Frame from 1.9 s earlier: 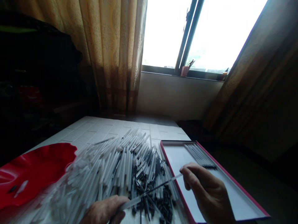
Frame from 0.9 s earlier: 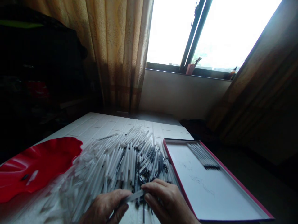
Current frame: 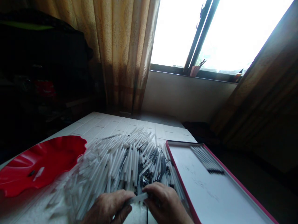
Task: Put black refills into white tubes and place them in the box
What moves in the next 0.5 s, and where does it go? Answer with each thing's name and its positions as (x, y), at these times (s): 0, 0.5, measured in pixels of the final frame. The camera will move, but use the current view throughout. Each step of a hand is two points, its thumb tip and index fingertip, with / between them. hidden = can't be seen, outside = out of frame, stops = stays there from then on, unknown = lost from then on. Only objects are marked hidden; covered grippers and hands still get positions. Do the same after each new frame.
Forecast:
right hand: (148, 199)/(142, 196) (150, 198)/(147, 191)

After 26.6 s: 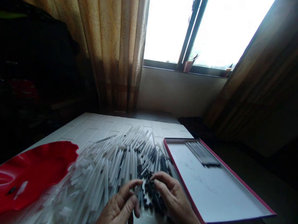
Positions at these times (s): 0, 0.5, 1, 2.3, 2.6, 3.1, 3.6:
translucent white pen tube: (136, 192) (138, 196) (140, 200) (141, 207) (141, 205) (141, 206) (146, 199)
small black pen tip: (152, 182) (147, 192) (146, 194) (145, 202) (147, 201) (147, 201) (161, 187)
right hand: (153, 180)/(148, 184) (149, 190)/(145, 194) (150, 195)/(142, 194) (146, 197)/(153, 214) (152, 201)/(146, 201) (149, 202)/(147, 203) (161, 187)/(158, 190)

